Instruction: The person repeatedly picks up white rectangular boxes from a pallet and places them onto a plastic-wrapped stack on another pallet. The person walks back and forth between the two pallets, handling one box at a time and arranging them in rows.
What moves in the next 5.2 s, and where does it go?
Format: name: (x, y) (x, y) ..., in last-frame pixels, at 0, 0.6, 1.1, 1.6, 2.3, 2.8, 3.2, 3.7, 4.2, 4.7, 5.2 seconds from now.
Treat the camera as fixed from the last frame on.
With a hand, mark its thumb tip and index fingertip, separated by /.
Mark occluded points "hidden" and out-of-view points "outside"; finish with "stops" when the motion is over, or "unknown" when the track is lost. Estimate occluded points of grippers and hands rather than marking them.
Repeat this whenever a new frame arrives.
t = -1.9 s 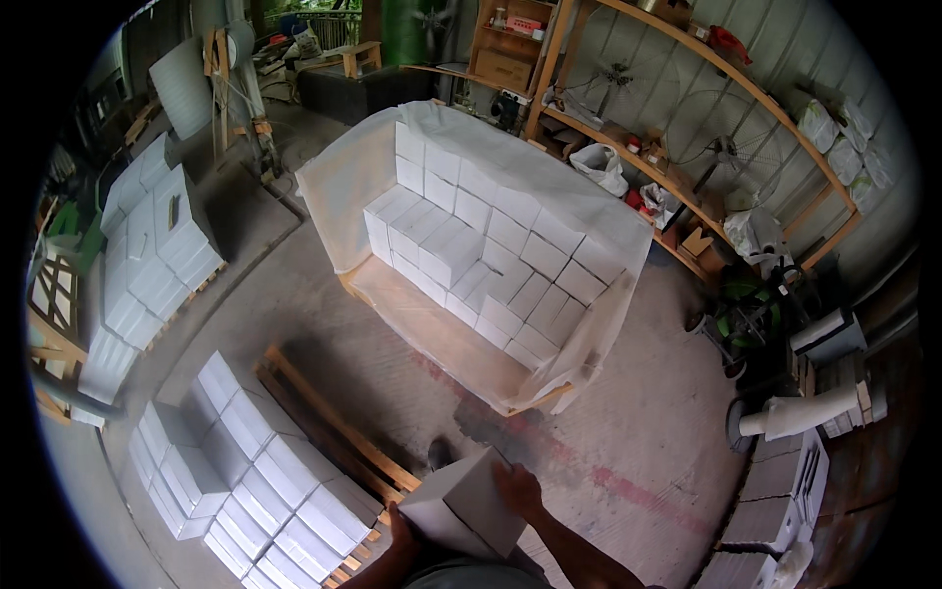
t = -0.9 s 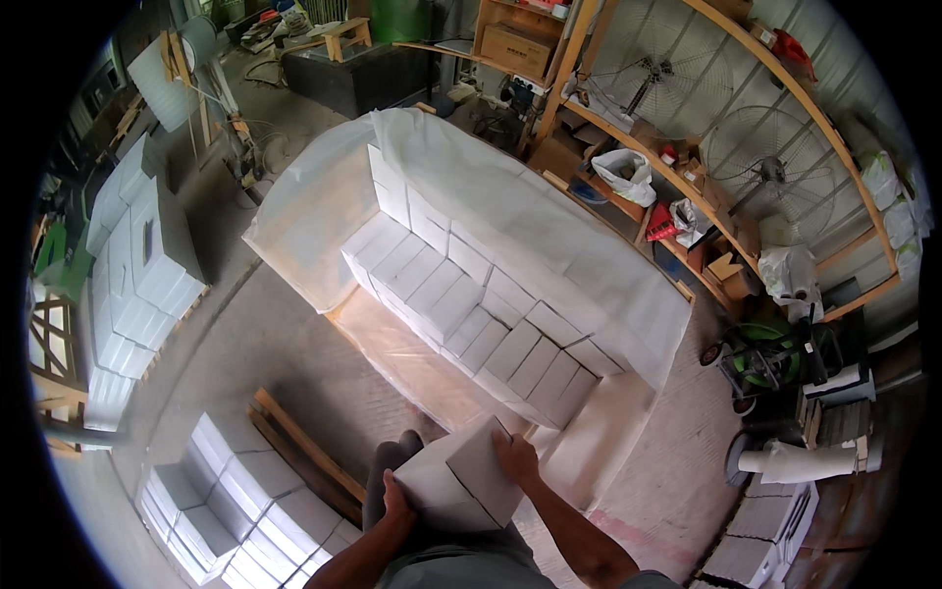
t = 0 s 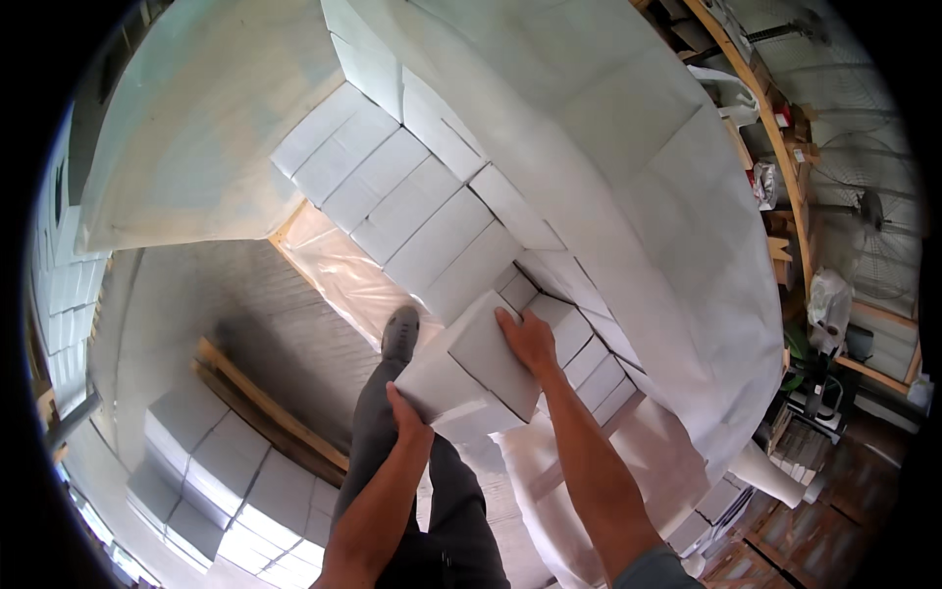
white cardboard box: (468, 368) (475, 362) (502, 319) (503, 314) (509, 314) (505, 307) (508, 313) (508, 313) (508, 313) (508, 313) hidden
left hand: (388, 379)/(408, 375) (392, 383)/(410, 376) (436, 343)/(456, 340) (441, 323)/(455, 313) (447, 321)/(460, 311) (451, 322)/(457, 316) (379, 378)/(387, 372) (359, 539)/(368, 539) (357, 549)/(358, 545) (297, 524)/(304, 528) (262, 508)/(270, 507)
right hand: (503, 309)/(521, 315) (510, 305)/(521, 309) (532, 372)/(543, 356) (479, 379)/(471, 376) (490, 371)/(485, 362) (485, 365)/(478, 358) (515, 438)/(509, 434) (524, 480)/(521, 474) (459, 487)/(462, 477) (444, 480)/(450, 479) (195, 348)/(208, 344)

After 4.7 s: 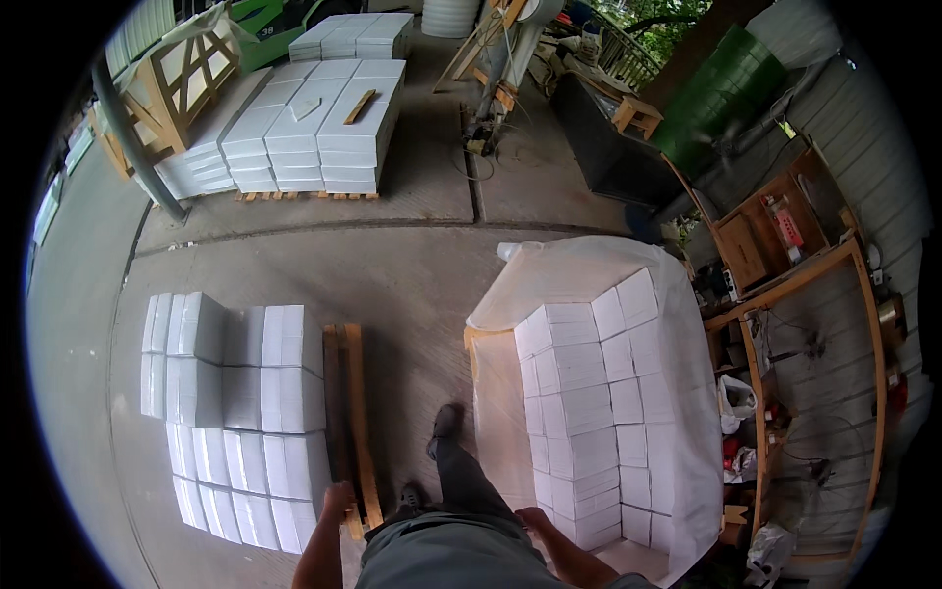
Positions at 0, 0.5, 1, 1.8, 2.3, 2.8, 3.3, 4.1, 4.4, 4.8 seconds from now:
white cardboard box: (194, 325) (194, 325) (194, 325) (194, 325) (194, 325) (194, 325) (193, 331) (198, 324) (194, 314) (202, 305)
left hand: (348, 485)/(352, 491) (343, 450)/(346, 456) (312, 356)/(320, 364) (316, 322)/(323, 325) (296, 343)/(303, 343) (209, 337)/(216, 345) (176, 342)/(177, 357) (170, 334)/(170, 345) (167, 308)/(163, 322) (167, 278)/(166, 295)
right hand: (515, 510)/(513, 515) (461, 339)/(460, 345) (453, 272)/(454, 280) (352, 170)/(356, 174) (271, 216)/(276, 221) (216, 232)/(225, 235) (178, 300)/(192, 301) (190, 300)/(199, 308) (187, 285)/(197, 297) (192, 276)/(200, 289)

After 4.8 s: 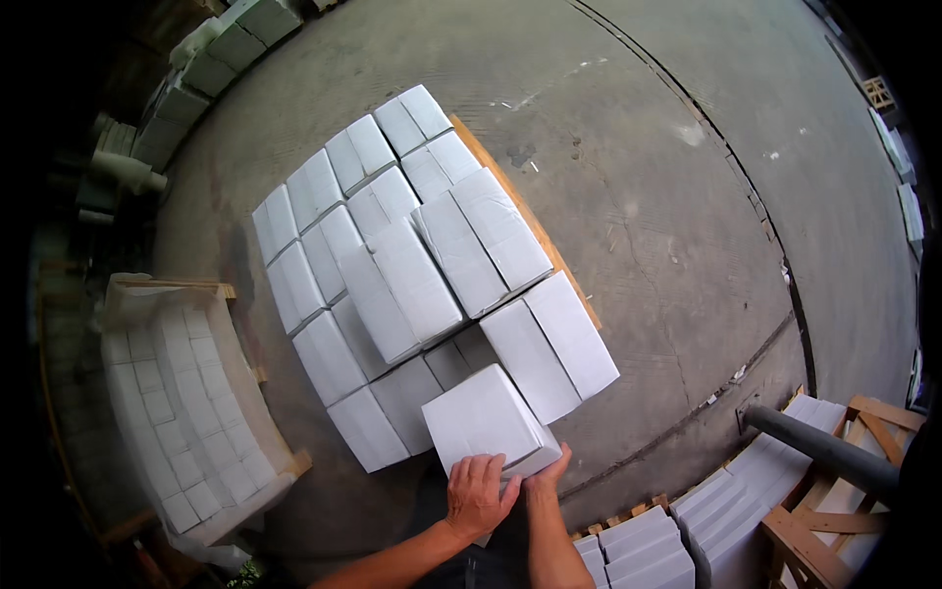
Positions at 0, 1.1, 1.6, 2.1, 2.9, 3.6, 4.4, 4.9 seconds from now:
white cardboard box: (489, 428) (440, 524) (322, 569) (240, 519) (224, 493) (204, 497) (210, 499) (197, 493)
left hand: (512, 475)/(493, 448) (362, 520)/(392, 525) (268, 566)/(294, 573) (199, 518)/(222, 529) (198, 486)/(213, 493) (187, 492)/(184, 490) (190, 483)/(192, 487) (190, 484)/(192, 486)
right hand: (567, 445)/(543, 431) (493, 478)/(479, 480) (339, 538)/(336, 538) (246, 485)/(246, 490) (224, 467)/(228, 470) (210, 477)/(227, 484) (228, 489)/(239, 497) (253, 447)/(264, 454)

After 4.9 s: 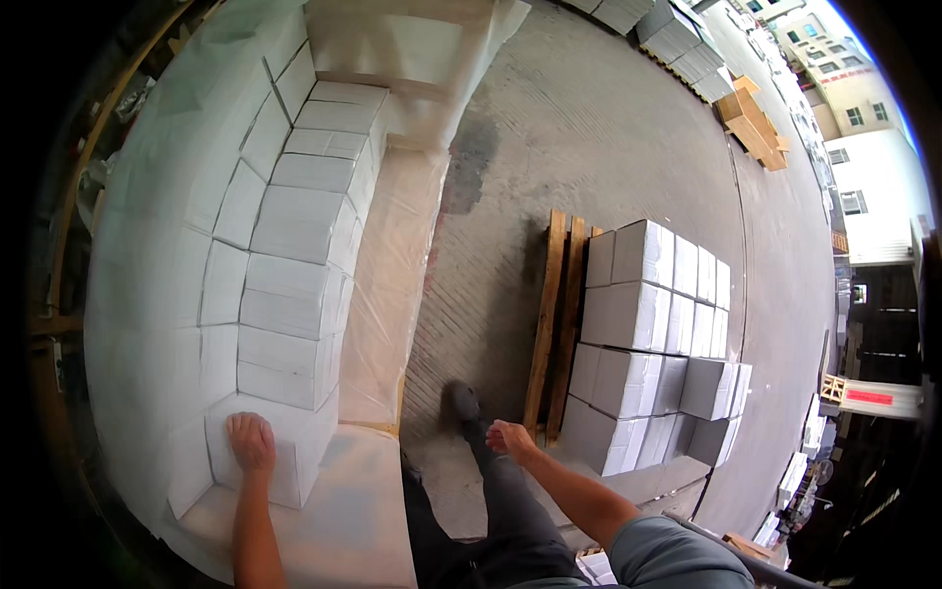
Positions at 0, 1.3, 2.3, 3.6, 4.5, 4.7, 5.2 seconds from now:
white cardboard box: (715, 439) (715, 439) (715, 439) (716, 437) (707, 456) (706, 463) (718, 492)
left hand: (264, 424)/(262, 426) (495, 479)/(479, 477) (688, 453)/(678, 449) (716, 418)/(705, 415) (710, 430)/(704, 435) (705, 440)/(701, 443) (704, 489)/(702, 490)
right hand: (497, 420)/(490, 430) (559, 582)/(555, 587) (665, 528)/(651, 527) (715, 452)/(707, 448) (701, 468)/(698, 462) (703, 472)/(700, 468) (720, 490)/(716, 490)

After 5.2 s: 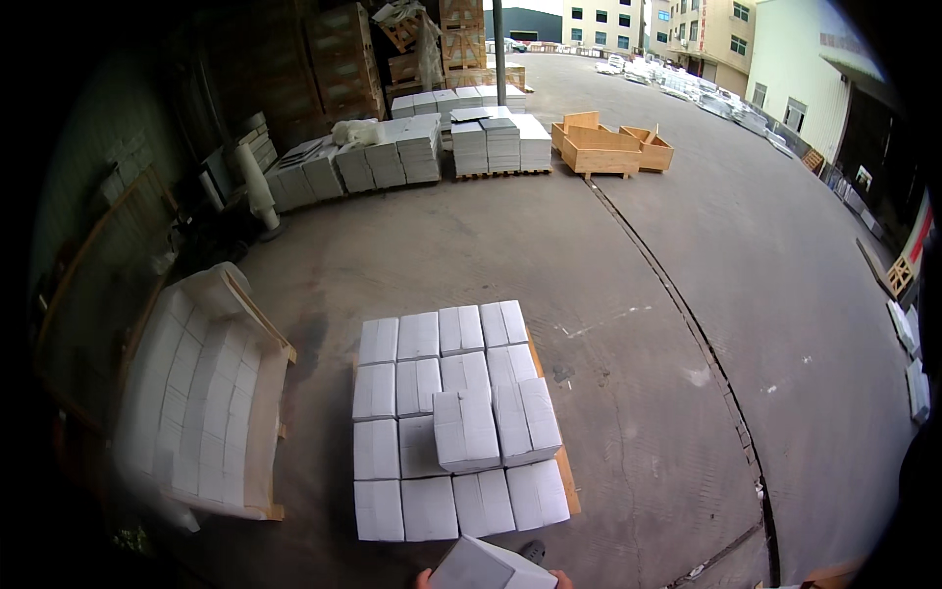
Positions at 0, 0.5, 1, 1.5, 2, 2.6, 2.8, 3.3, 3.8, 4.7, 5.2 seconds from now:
white cardboard box: (490, 568) outside (331, 576) (239, 537) (209, 471) (195, 444) (188, 438) (161, 422) (167, 433) (171, 432) hidden
left hand: (434, 557)/(448, 561) (332, 586)/outside (299, 583)/(310, 583) (208, 530)/(218, 533) (185, 475)/(194, 478) (175, 440)/(182, 453) (168, 433)/(174, 445) (155, 419)/(152, 416) (168, 433)/(161, 431) (192, 453)/(188, 449) (220, 443)/(222, 448)
right hand: (550, 570)/(532, 571) (456, 585)/(441, 588) (362, 552)/(356, 558) (285, 528)/(275, 529) (244, 457)/(240, 462) (224, 437)/(222, 441) (217, 435)/(214, 439) (183, 424)/(188, 437) (182, 426)/(188, 441) (286, 449)/(288, 457) (290, 525)/(289, 531)

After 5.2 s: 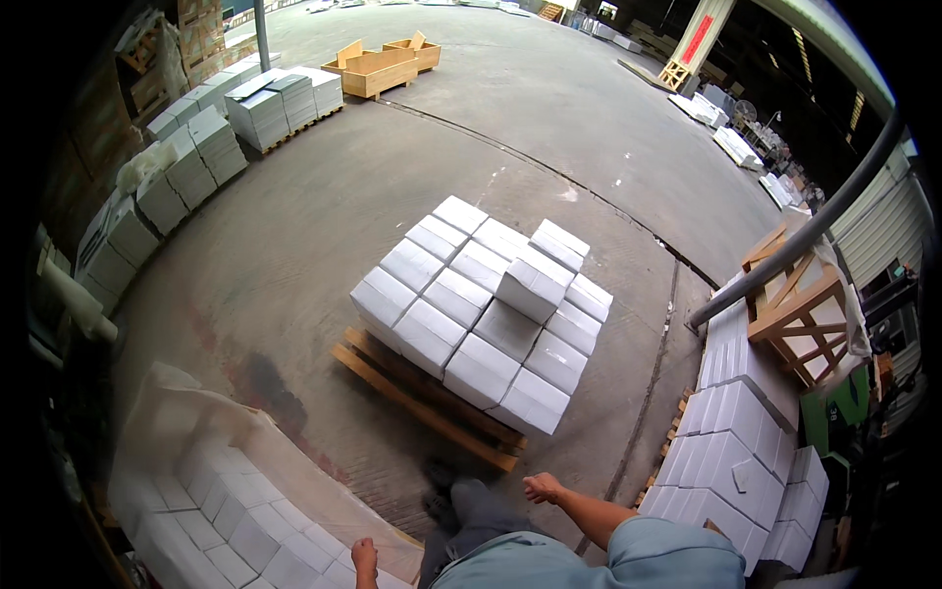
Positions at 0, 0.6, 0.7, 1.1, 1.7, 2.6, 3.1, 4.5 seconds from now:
white cardboard box: (534, 283) (534, 283) (534, 283) (534, 283) (534, 283) (534, 283) (539, 286) (610, 348)
left hand: (366, 538)/(371, 541) (422, 508)/(421, 513) (429, 501)/(429, 506) (501, 484)/(494, 489) (533, 421)/(526, 429) (519, 276)/(506, 273) (523, 258)/(516, 270) (594, 358)/(591, 379)
right hand: (523, 480)/(524, 489) (596, 500)/(591, 508) (604, 500)/(598, 507) (656, 456)/(650, 462) (638, 395)/(633, 404) (582, 306)/(577, 321) (567, 280)/(556, 299) (642, 327)/(634, 337)

